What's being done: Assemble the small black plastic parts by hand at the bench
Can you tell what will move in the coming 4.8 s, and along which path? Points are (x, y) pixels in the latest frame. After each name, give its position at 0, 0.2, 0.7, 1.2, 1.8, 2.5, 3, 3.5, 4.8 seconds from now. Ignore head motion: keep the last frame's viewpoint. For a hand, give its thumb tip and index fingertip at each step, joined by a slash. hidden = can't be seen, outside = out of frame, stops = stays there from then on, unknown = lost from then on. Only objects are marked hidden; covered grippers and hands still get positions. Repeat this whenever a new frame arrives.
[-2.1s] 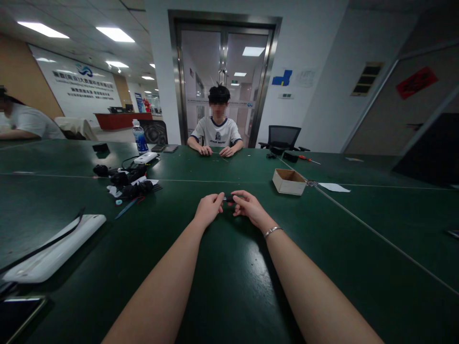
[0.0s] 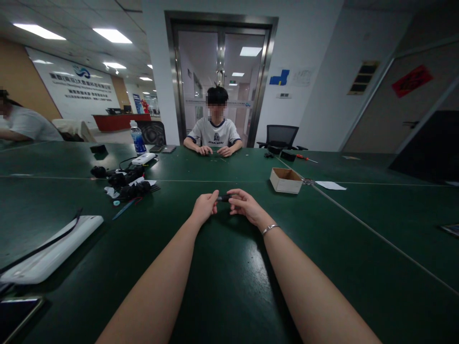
right hand: (229, 201)/(228, 194) (229, 197)/(229, 193) (231, 192)/(231, 196) (230, 193)/(230, 195) (231, 193)/(231, 195) (231, 195)/(229, 195) (231, 194)/(230, 194) (230, 195)/(229, 194) (228, 201)/(232, 188)

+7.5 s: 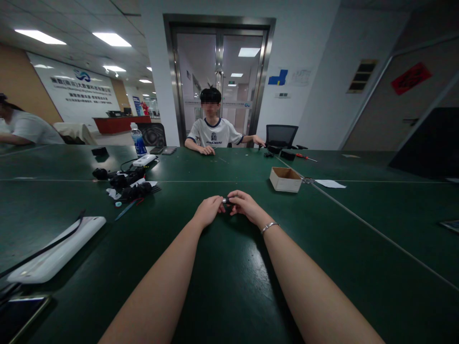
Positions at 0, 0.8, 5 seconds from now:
left hand: (222, 197)/(224, 208) (221, 198)/(223, 206) (227, 201)/(229, 196)

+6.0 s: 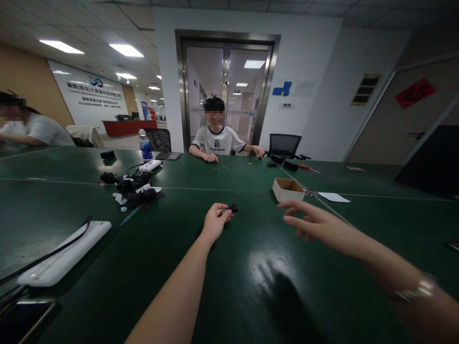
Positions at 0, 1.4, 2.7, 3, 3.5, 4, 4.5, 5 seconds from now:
left hand: (231, 210)/(227, 208) (226, 208)/(225, 207) (224, 203)/(222, 209) (224, 203)/(221, 210) (225, 203)/(221, 210) (230, 211)/(223, 206) (223, 205)/(224, 202) (223, 205)/(224, 204)

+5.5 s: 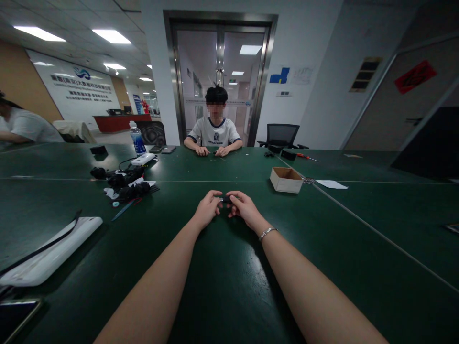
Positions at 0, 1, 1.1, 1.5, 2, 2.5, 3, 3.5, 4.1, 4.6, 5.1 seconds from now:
left hand: (219, 197)/(222, 195) (219, 197)/(223, 195) (221, 200)/(223, 194) (222, 202)/(222, 194) (222, 201)/(221, 194) (225, 201)/(223, 197) (223, 195)/(223, 209) (222, 198)/(226, 197) (221, 199)/(226, 197) (221, 199)/(226, 197) (220, 198)/(222, 191)

